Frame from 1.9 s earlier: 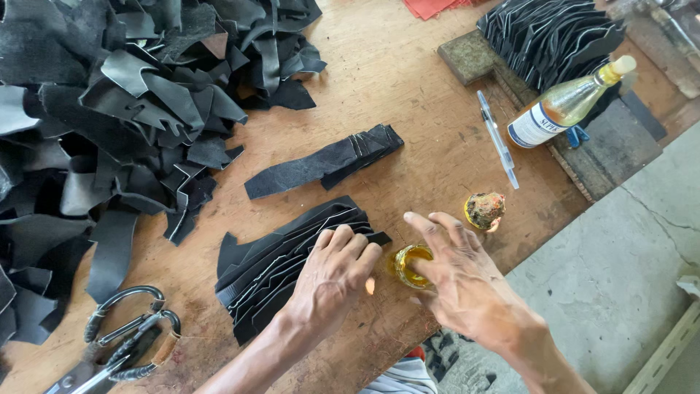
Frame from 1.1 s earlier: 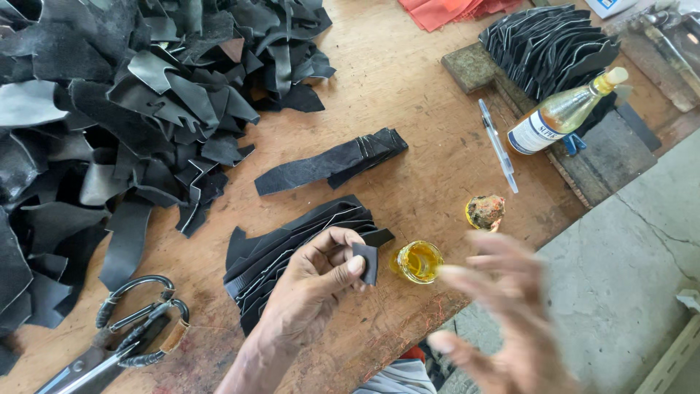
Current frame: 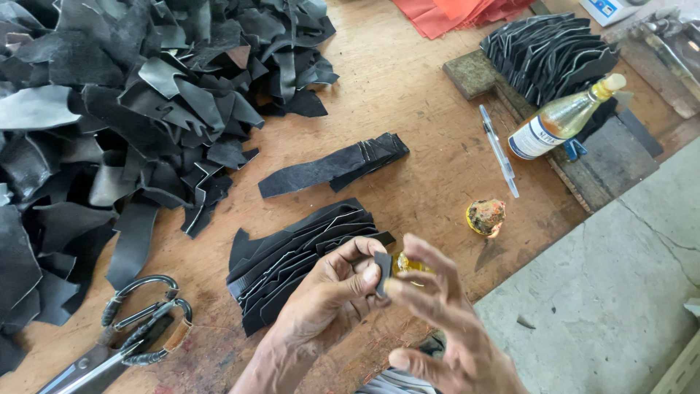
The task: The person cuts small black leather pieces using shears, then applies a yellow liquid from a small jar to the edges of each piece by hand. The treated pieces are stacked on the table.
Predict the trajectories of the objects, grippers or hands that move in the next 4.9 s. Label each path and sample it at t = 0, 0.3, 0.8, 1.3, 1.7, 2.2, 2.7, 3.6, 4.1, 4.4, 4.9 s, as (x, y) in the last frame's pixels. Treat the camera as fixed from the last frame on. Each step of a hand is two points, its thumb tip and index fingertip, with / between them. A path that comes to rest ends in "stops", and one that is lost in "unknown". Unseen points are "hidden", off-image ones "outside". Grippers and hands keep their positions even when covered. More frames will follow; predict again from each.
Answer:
small black leather piece: (383, 274) (384, 289) (330, 175) (345, 172) (346, 161) stops
black leather strip: hidden hidden (290, 302) (290, 302) (290, 293) (316, 298) (336, 291) (362, 303) (358, 292) (364, 306) (314, 226)
left hand: (375, 269)/(382, 254) (371, 280)/(375, 270) (344, 185)/(342, 174) (338, 196)/(341, 180) (307, 297)/(306, 276) (312, 305)/(308, 300) (348, 296)/(342, 271) (364, 302)/(368, 277) (360, 290)/(364, 266) (367, 307)/(374, 281) (311, 229)/(303, 220)
right hand: (392, 363)/(391, 291) (431, 329)/(471, 229) (455, 325)/(490, 248) (442, 322)/(464, 249) (435, 327)/(430, 276) (416, 306)/(432, 283) (471, 320)/(500, 274) (388, 349)/(390, 284) (383, 351)/(379, 305) (381, 333)/(387, 268) (405, 363)/(405, 336)

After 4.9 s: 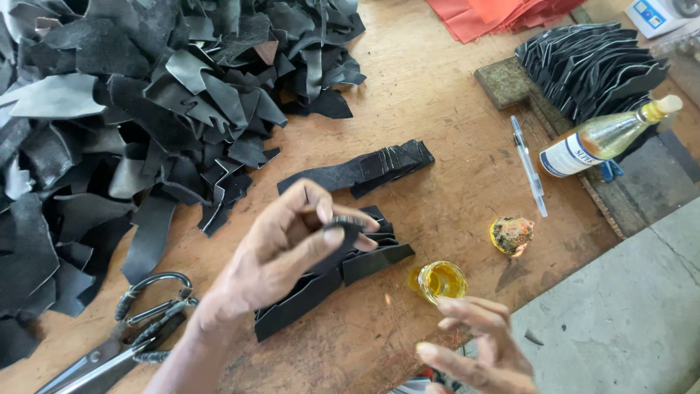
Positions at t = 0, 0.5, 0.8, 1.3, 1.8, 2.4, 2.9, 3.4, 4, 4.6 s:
black leather strip: (340, 234) (353, 180) (353, 184) (342, 171) stops
left hand: (335, 236)/(327, 226) (365, 193)/(358, 175) (369, 202)/(359, 179) (350, 284)/(372, 252) (348, 283)/(348, 258) (307, 274)/(308, 255) (262, 259)/(265, 252) (261, 261)/(266, 250) (257, 262)/(262, 250) (261, 259)/(268, 246)
right hand: (420, 378)/(424, 352) (444, 363)/(452, 326) (460, 349)/(469, 303) (442, 330)/(439, 283) stops

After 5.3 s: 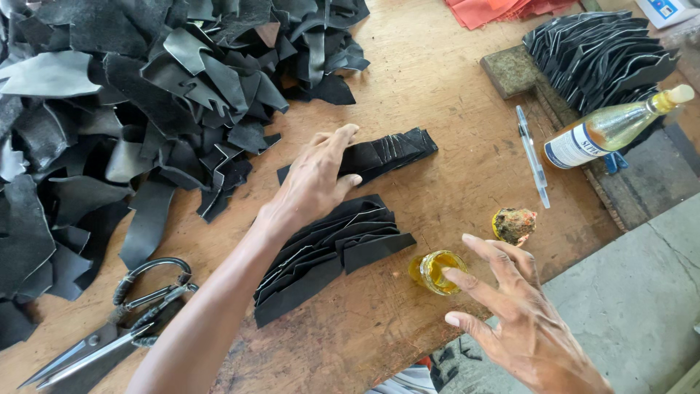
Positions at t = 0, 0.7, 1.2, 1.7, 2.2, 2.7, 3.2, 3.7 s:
black leather strip: (354, 159) (349, 146) (348, 160) (348, 158) (343, 161) stops
left hand: (359, 180)/(354, 126) (348, 160)/(346, 128) (353, 175)/(352, 152) (352, 169)/(350, 142) (316, 217)/(315, 196) (327, 293)/(324, 283) (348, 311)/(353, 298) (363, 295)/(359, 282)

